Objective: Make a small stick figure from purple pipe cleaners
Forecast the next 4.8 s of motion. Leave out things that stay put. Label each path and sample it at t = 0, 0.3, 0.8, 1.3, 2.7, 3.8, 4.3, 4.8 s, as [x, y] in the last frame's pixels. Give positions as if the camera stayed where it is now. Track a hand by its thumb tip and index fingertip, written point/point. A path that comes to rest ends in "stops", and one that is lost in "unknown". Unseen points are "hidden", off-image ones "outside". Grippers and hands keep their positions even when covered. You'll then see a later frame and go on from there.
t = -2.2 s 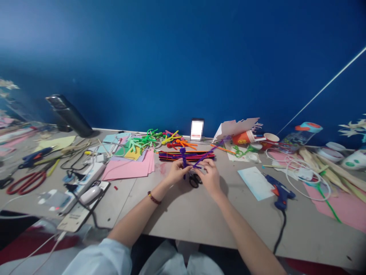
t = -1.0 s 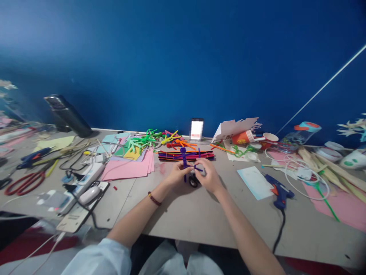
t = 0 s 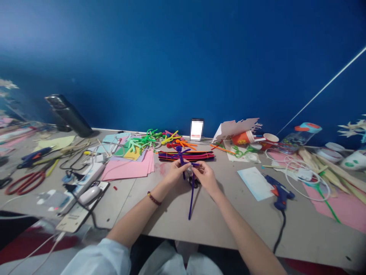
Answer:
right hand: [193, 168]/[194, 166] [193, 169]/[191, 167] [195, 167]/[196, 166] [196, 165]/[199, 167] [193, 170]/[192, 168] [198, 163]/[204, 162] [195, 166]/[194, 164] [195, 166]/[195, 164]

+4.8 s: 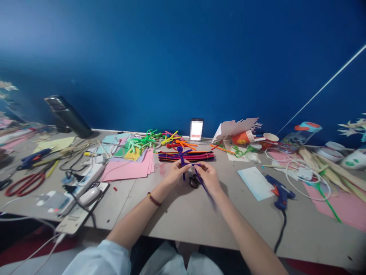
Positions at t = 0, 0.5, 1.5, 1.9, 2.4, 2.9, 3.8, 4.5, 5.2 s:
right hand: [196, 166]/[195, 165] [193, 170]/[192, 164] [198, 164]/[203, 161] [196, 166]/[195, 163] [196, 166]/[194, 171] [194, 168]/[191, 167] [198, 163]/[198, 169] [196, 166]/[195, 166] [195, 167]/[193, 162]

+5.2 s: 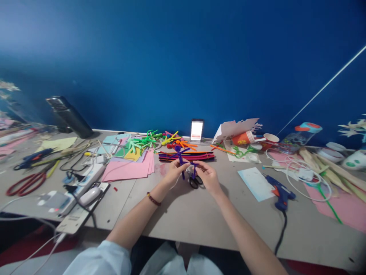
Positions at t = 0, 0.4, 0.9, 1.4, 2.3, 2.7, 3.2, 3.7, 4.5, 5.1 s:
right hand: [196, 168]/[194, 163] [194, 170]/[193, 165] [199, 164]/[203, 160] [196, 166]/[196, 161] [196, 168]/[194, 163] [196, 169]/[194, 165] [199, 166]/[195, 165] [200, 166]/[197, 163] [199, 165]/[198, 161] [197, 166]/[195, 166]

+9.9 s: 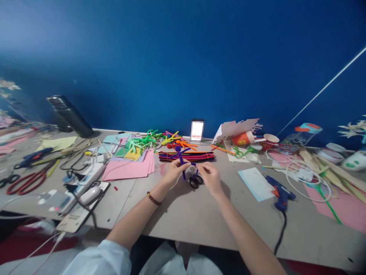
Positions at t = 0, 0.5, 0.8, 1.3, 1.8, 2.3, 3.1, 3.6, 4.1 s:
purple pipe cleaner stick figure: [182, 162] [184, 161] [185, 160] [187, 163] [192, 165] [193, 166] stops
left hand: [191, 164]/[188, 164] [188, 161]/[192, 162] [188, 160]/[188, 170] [186, 159]/[193, 162] [191, 164]/[197, 164] [193, 166]/[196, 173] [192, 165]/[197, 164] [194, 165]/[198, 164] [195, 167]/[200, 165]

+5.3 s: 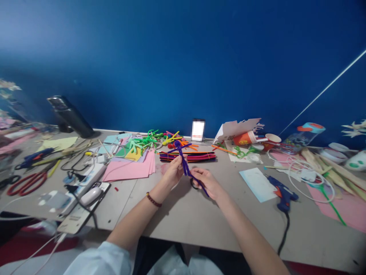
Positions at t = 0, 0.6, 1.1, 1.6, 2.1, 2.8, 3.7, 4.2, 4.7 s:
left hand: [182, 157]/[185, 156] [183, 157]/[186, 157] [183, 157]/[186, 158] [182, 157]/[186, 158] [185, 159]/[188, 160] [184, 159]/[187, 160] [185, 160]/[190, 158] [191, 163]/[190, 167] [189, 161]/[188, 164]
right hand: [192, 173]/[191, 173] [191, 176]/[189, 173] [190, 177]/[188, 175] [190, 177]/[188, 176] [189, 177]/[189, 180] [189, 177]/[189, 180] [193, 171]/[192, 176] [198, 168]/[196, 169] [196, 167]/[194, 167]

